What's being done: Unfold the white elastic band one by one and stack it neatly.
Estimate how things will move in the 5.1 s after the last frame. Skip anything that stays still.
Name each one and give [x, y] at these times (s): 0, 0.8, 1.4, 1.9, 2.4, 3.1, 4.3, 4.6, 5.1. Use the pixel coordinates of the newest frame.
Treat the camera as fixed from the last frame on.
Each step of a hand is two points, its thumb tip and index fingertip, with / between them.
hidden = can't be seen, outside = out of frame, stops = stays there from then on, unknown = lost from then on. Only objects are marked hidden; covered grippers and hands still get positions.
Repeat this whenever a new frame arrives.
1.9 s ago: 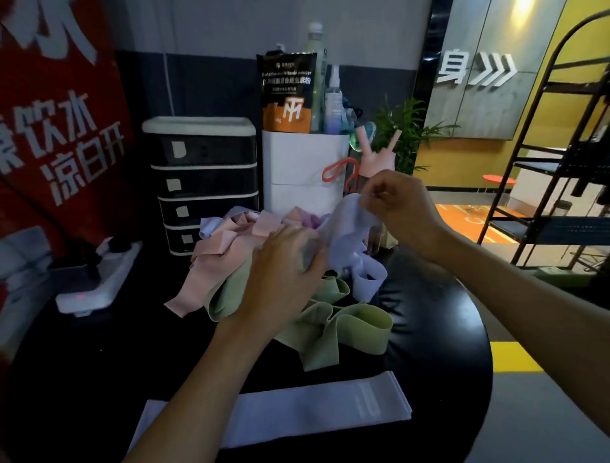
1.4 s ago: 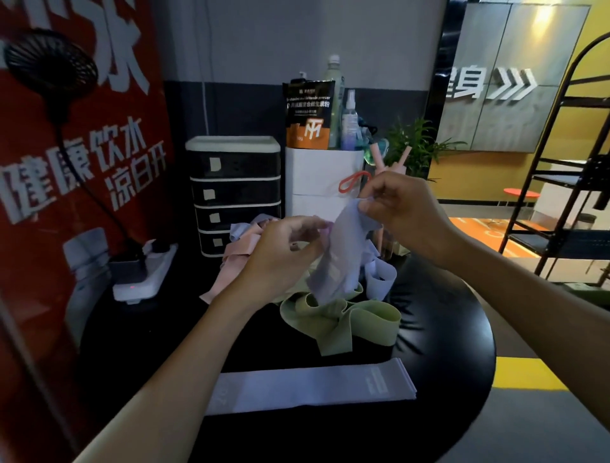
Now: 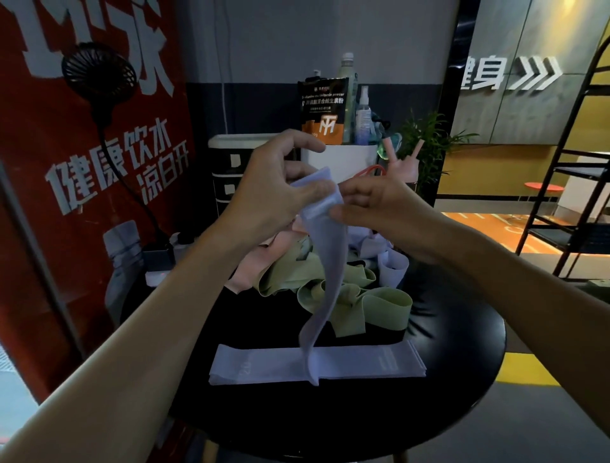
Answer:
pale lavender-white elastic band: [332, 263] [338, 280] [329, 330] [320, 357] [327, 359] [335, 360] [318, 365] stops
pale lavender-white elastic band: [391, 267] [391, 267] [391, 267] [391, 267] [391, 267] [391, 267] [388, 265] [392, 268] [396, 232]
left hand: [333, 186]/[322, 149] [325, 298]/[334, 277] [257, 325]/[259, 315] [249, 345]/[244, 345] [309, 375]/[306, 339] [320, 379]/[324, 357] [360, 309]/[354, 280] [360, 309]/[354, 281] [360, 285]/[357, 266]
right hand: [331, 214]/[327, 207] [383, 219]/[384, 217] [413, 305]/[411, 298] [403, 347]/[404, 321] [390, 374]/[383, 343] [391, 374]/[385, 349] [380, 263]/[379, 248] [395, 258]/[388, 252] [404, 204]/[395, 194]

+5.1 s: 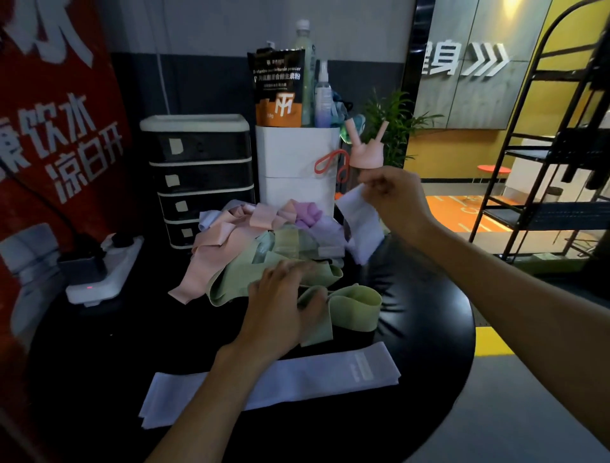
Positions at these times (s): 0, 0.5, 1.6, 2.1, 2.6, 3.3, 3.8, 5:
pale lavender-white elastic band: [362, 224] [333, 208] [315, 231] [303, 303] [280, 365] [276, 383] stops
left hand: [324, 288]/[320, 265] [314, 168]/[303, 157] [282, 255]/[289, 268] [224, 330]/[226, 323] [174, 352]/[160, 353] [178, 452]/[195, 382] [174, 432]/[184, 379] [217, 354]/[220, 340]
right hand: [370, 193]/[359, 182] [341, 150]/[336, 137] [375, 144]/[369, 148] [395, 245]/[400, 231] [386, 345]/[376, 347] [365, 402]/[354, 357] [368, 387]/[362, 348] [378, 364]/[374, 345]

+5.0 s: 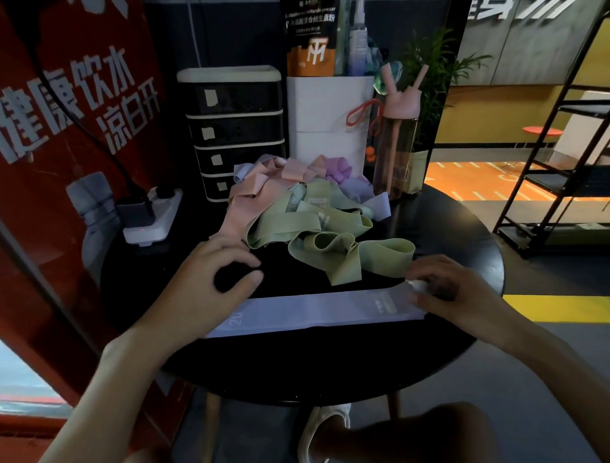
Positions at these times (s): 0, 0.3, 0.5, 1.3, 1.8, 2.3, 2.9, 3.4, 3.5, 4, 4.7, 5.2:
pale lavender-white elastic band: [376, 207] [376, 207] [377, 204] [377, 178] [398, 159] [369, 150] [346, 191] [325, 206] [325, 205] [335, 193] [319, 267] [315, 303]
left hand: [262, 276]/[262, 269] [343, 230]/[334, 223] [345, 243]/[335, 237] [338, 241]/[333, 239] [346, 177]/[348, 168] [345, 143]/[338, 127] [298, 120]/[317, 109] [314, 102]/[326, 83] [319, 112]/[314, 82] [314, 216]/[311, 198] [258, 266]/[264, 245] [260, 291]/[256, 292]
right hand: [406, 300]/[403, 282] [400, 219]/[399, 216] [386, 206]/[390, 197] [397, 166]/[393, 164] [411, 82]/[402, 74] [376, 57]/[367, 49] [370, 122]/[360, 102] [340, 119]/[341, 91] [339, 117]/[341, 101] [387, 129]/[389, 113] [418, 246]/[410, 242] [403, 291]/[396, 292]

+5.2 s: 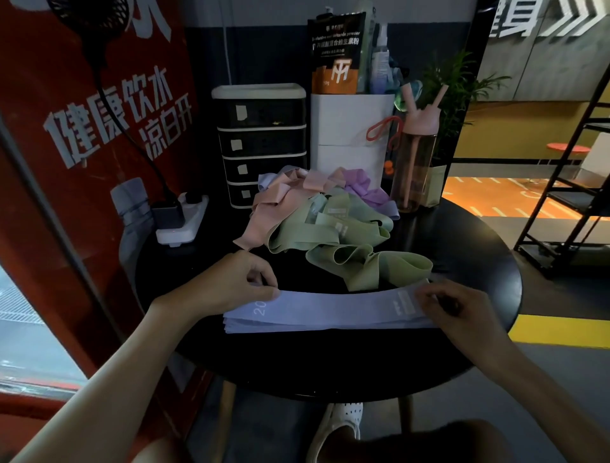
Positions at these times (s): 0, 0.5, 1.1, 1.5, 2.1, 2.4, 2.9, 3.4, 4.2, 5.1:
pale lavender-white elastic band: hidden hidden hidden hidden hidden [387, 205] [385, 213] [388, 211] [440, 186] [382, 186]
left hand: [281, 292]/[278, 294] [305, 338]/[311, 298] [303, 330]/[313, 302] [313, 323]/[319, 300] [371, 238]/[358, 219] [367, 237]/[356, 220] [366, 236]/[357, 222] [366, 236]/[357, 222] [380, 143]/[366, 134] [352, 91]/[336, 72]
right hand: [419, 300]/[412, 300] [411, 328]/[405, 299] [411, 332]/[408, 306] [410, 331]/[407, 303] [403, 218]/[401, 219] [382, 206]/[381, 202] [389, 214]/[388, 215] [404, 211]/[402, 217] [412, 145]/[413, 152] [373, 141]/[369, 141]

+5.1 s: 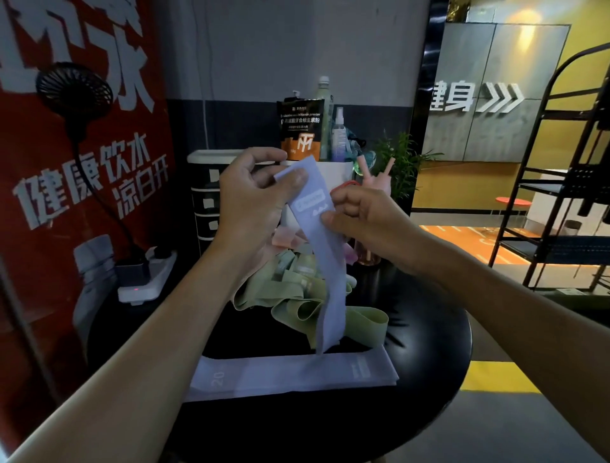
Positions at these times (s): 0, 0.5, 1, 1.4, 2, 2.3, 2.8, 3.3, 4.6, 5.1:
pale lavender-white elastic band: [330, 253] [320, 258] [312, 295] [297, 333] [292, 367] stops
left hand: [301, 176]/[287, 161] [324, 271]/[327, 266] [291, 308]/[292, 286] [248, 334]/[253, 319] [234, 350]/[228, 350] [237, 365]/[229, 361] [244, 398]/[256, 363] [246, 399]/[253, 361] [278, 392]/[284, 360] [242, 284]/[240, 291]
right hand: [321, 214]/[318, 214] [336, 193]/[337, 185] [384, 240]/[385, 228] [395, 298]/[388, 292] [384, 358]/[375, 355] [377, 357]/[372, 353] [364, 380]/[360, 358] [359, 383]/[359, 358] [316, 385]/[313, 360] [268, 287]/[272, 258]

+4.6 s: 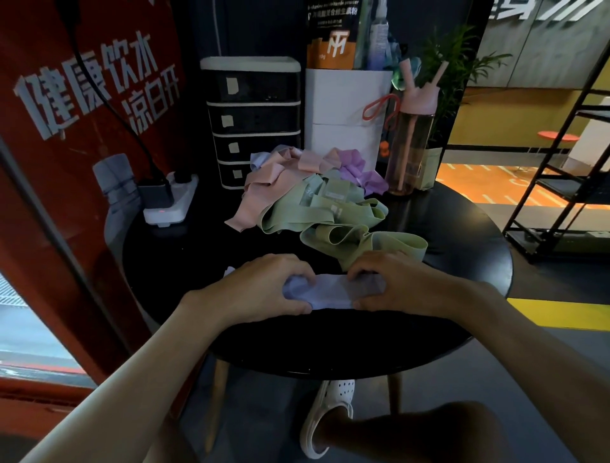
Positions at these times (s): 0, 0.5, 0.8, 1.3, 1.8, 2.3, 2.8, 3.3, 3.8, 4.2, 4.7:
pale lavender-white elastic band: [259, 158] [259, 158] [259, 158] [262, 159] [272, 132] [274, 93] [285, 176] [297, 161] [310, 183] [317, 245] [326, 278]
left hand: [313, 308]/[318, 280] [271, 205]/[269, 212] [253, 173]/[250, 184] [258, 157]/[253, 151] [263, 127]/[261, 127] [273, 33]/[265, 35] [279, 41]/[269, 51] [294, 138]/[294, 123] [290, 212]/[298, 177] [261, 260]/[276, 227] [258, 262]/[254, 262]
right hand: [351, 303]/[347, 281] [298, 209]/[300, 180] [296, 208]/[302, 180] [298, 211]/[306, 183] [300, 202]/[307, 180] [298, 95]/[308, 80] [284, 72]/[288, 88] [306, 59]/[303, 61] [372, 128]/[381, 97] [412, 202]/[406, 194] [419, 263]/[413, 261]

